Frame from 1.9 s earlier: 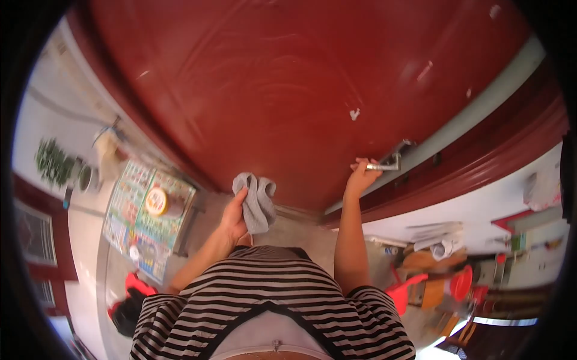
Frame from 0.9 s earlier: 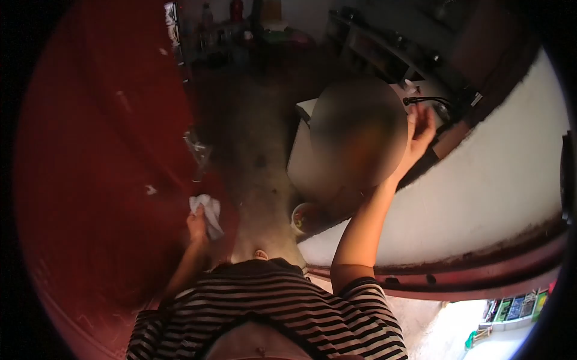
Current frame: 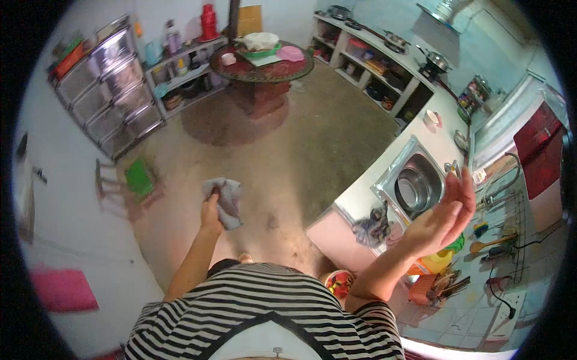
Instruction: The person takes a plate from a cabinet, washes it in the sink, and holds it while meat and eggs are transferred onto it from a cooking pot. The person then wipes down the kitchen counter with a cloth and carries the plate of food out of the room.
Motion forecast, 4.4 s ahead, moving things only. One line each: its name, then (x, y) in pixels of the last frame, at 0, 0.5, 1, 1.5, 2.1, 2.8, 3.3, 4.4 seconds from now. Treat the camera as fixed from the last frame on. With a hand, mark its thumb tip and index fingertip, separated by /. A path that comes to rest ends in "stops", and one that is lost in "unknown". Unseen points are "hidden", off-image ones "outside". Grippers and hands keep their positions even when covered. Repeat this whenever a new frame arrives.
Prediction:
grey cloth: (225, 201) (258, 113) (277, 81) (209, 74) (119, 81) (96, 93) (106, 76) (87, 78)
metal-framed cabinet door: (79, 79) (79, 79) (79, 79) (79, 79) (79, 79) (76, 78) (66, 95) (66, 95)
metal-framed cabinet door with plant motif: (112, 52) (112, 52) (112, 52) (112, 52) (112, 52) (113, 51) (138, 49) (139, 41)
white bowl: hidden hidden hidden hidden hidden (95, 57) (95, 57) (87, 66)
left hand: (217, 191)/(223, 186) (257, 105)/(259, 105) (272, 71)/(278, 77) (207, 72)/(210, 66) (113, 81)/(115, 81) (88, 96)/(92, 93) (106, 68)/(108, 68) (85, 71)/(86, 73)
right hand: (462, 205)/(465, 182) (332, 101)/(331, 98) (293, 81)/(293, 81) (223, 77)/(223, 78) (128, 66)/(126, 66) (87, 64)/(86, 61) (128, 43)/(130, 44) (105, 65)/(106, 68)

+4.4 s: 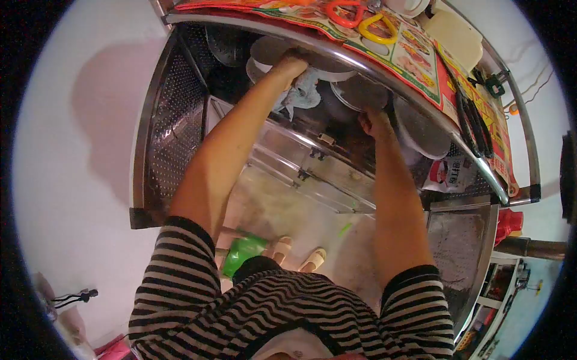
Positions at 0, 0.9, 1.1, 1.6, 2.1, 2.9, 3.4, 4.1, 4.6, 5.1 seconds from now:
grey cloth: (300, 92) (339, 105) (338, 108) (418, 338) outside (226, 270) (336, 263) outside outside outside
metal-framed cabinet door: (170, 135) (170, 135) (170, 135) (170, 135) (170, 135) (177, 168) (311, 219) (311, 219) hidden hidden
metal-framed cabinet door with plant motif: (458, 261) (458, 261) (458, 261) (442, 280) (420, 284) (419, 229) (419, 229) (419, 229) hidden hidden
white floral plate: (360, 91) (378, 228) (382, 288) outside outside outside outside outside outside hidden
white bowl: (329, 65) (367, 90) (362, 88) (362, 88) (362, 88) (362, 88) hidden hidden hidden hidden
left hand: (312, 63)/(312, 66) (336, 76)/(334, 78) (342, 88)/(340, 88) (448, 327)/(464, 325) outside/(418, 359) (217, 251)/(221, 241) (353, 248)/(359, 244) outside outside outside
right hand: (370, 101)/(364, 112) (376, 249)/(367, 258) (369, 299)/(355, 308) outside outside outside outside outside outside outside

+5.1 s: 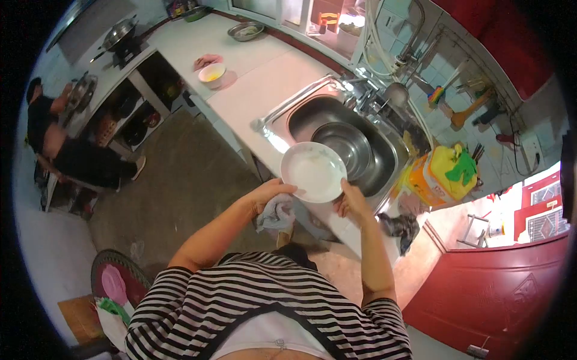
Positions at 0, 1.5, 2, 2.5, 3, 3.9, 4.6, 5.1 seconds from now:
grey cloth: (276, 214) (310, 143) (304, 144) (261, 148) (157, 148) (84, 132) (77, 112) (81, 107)
white floral plate: (313, 172) (333, 126) (328, 124) (283, 112) (152, 113) (78, 119) (74, 103) (77, 102)
pair of dark chopsticks: hidden (476, 155) (482, 139) hidden hidden (109, 100) (89, 86) (85, 66)
left hand: (295, 188)/(300, 188) (324, 127)/(323, 133) (316, 127)/(319, 136) (271, 125)/(278, 130) (150, 129)/(159, 124) (79, 126)/(83, 123) (73, 107)/(77, 106) (77, 104)/(81, 104)
right hand: (344, 179)/(335, 200) (477, 153)/(481, 156) (485, 128)/(488, 131) (384, 115)/(384, 117) (334, 46)/(337, 43) (106, 101)/(104, 107) (90, 87)/(90, 88) (84, 66)/(84, 68)

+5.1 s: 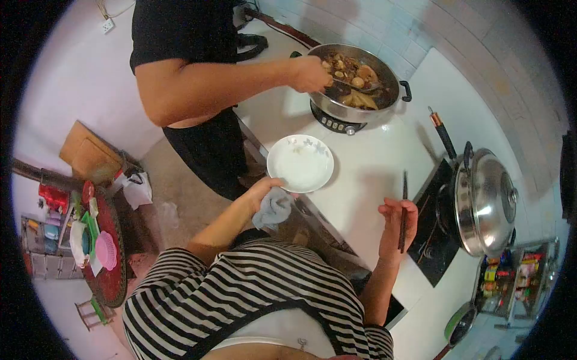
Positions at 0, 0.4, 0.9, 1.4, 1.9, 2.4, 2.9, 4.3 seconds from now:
grey cloth: (273, 208) (283, 201) (289, 185) stops
white floral plate: (300, 164) (299, 157) (300, 151) (298, 145) stops
pair of dark chopsticks: (403, 211) (416, 171) (418, 162) (388, 78) (374, 72) (384, 73) (381, 74) (373, 74)
left hand: (285, 182)/(294, 182) (291, 174)/(298, 174) (295, 165)/(302, 166) (291, 160)/(295, 163) stops
right hand: (403, 211)/(399, 203) (431, 184)/(418, 177) (431, 168)/(423, 159) (391, 71)/(383, 69) (371, 66)/(368, 69) (382, 66)/(373, 69) (381, 68)/(374, 69) (372, 69)/(367, 71)

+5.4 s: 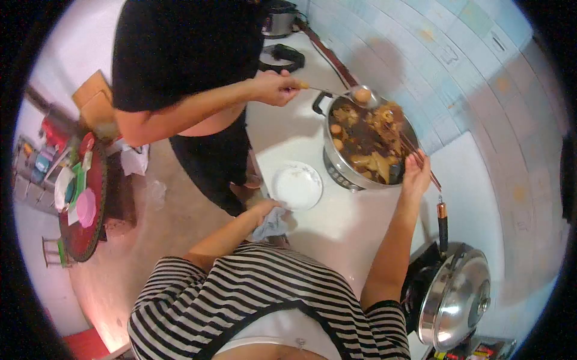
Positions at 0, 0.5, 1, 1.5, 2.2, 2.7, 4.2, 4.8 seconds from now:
grey cloth: (271, 224) (267, 228) (250, 234) (248, 235) (248, 235) (242, 237) (245, 233) (243, 232)
pair of dark chopsticks: (419, 160) (419, 170) (407, 177) (410, 170) (401, 179) (353, 213) (412, 134) (405, 118)
chunk of braised meat: (388, 121) (396, 129) (387, 140) (398, 145) (388, 154) (330, 186) (302, 191) (302, 191)
piece of braised meat: hidden hidden hidden hidden hidden hidden (379, 136) (377, 118)
left hand: (282, 203)/(288, 207) (278, 208)/(283, 210) (254, 211)/(259, 212) (250, 214)/(254, 213) (248, 212)/(253, 213) (243, 215)/(247, 215) stops
right hand: (430, 157)/(420, 151) (430, 171)/(423, 164) (417, 181)/(411, 174) (415, 182)/(412, 176) (408, 191)/(403, 186) (364, 214)/(355, 208) (415, 126)/(409, 129) (408, 114)/(402, 117)

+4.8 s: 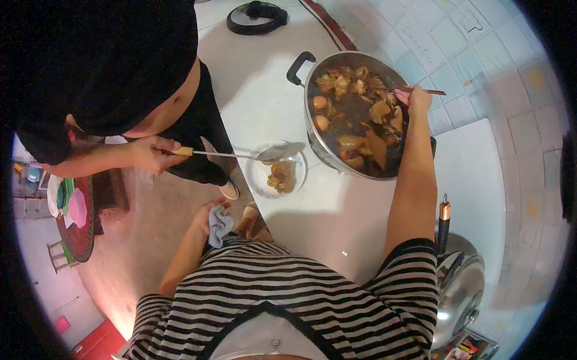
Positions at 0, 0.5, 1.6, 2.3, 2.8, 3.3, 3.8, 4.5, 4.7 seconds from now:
grey cloth: (219, 225) (223, 225) (219, 232) (221, 234) (221, 233) (215, 237) (222, 234) (208, 239) (213, 238)
pair of dark chopsticks: (410, 90) (429, 108) (441, 128) (420, 145) (401, 170) (288, 195) (285, 184) hidden hidden
piece of braised meat: (374, 87) (392, 78) (403, 90) (380, 111) (337, 136) (252, 191) (259, 186) hidden hidden
left hand: (217, 203)/(225, 200) (223, 201)/(229, 201) (217, 209)/(221, 208) (216, 210)/(221, 210) (216, 210)/(220, 210) (210, 215)/(214, 213) (208, 210)/(213, 209) (193, 226)/(197, 220) (202, 230)/(204, 222)
right hand: (414, 85)/(407, 88) (435, 107)/(427, 102) (449, 131)/(441, 122) (433, 147)/(422, 139) (420, 166)/(404, 154) (279, 186)/(276, 184) (271, 184)/(270, 185) (212, 203)/(218, 194) (230, 200)/(234, 189)

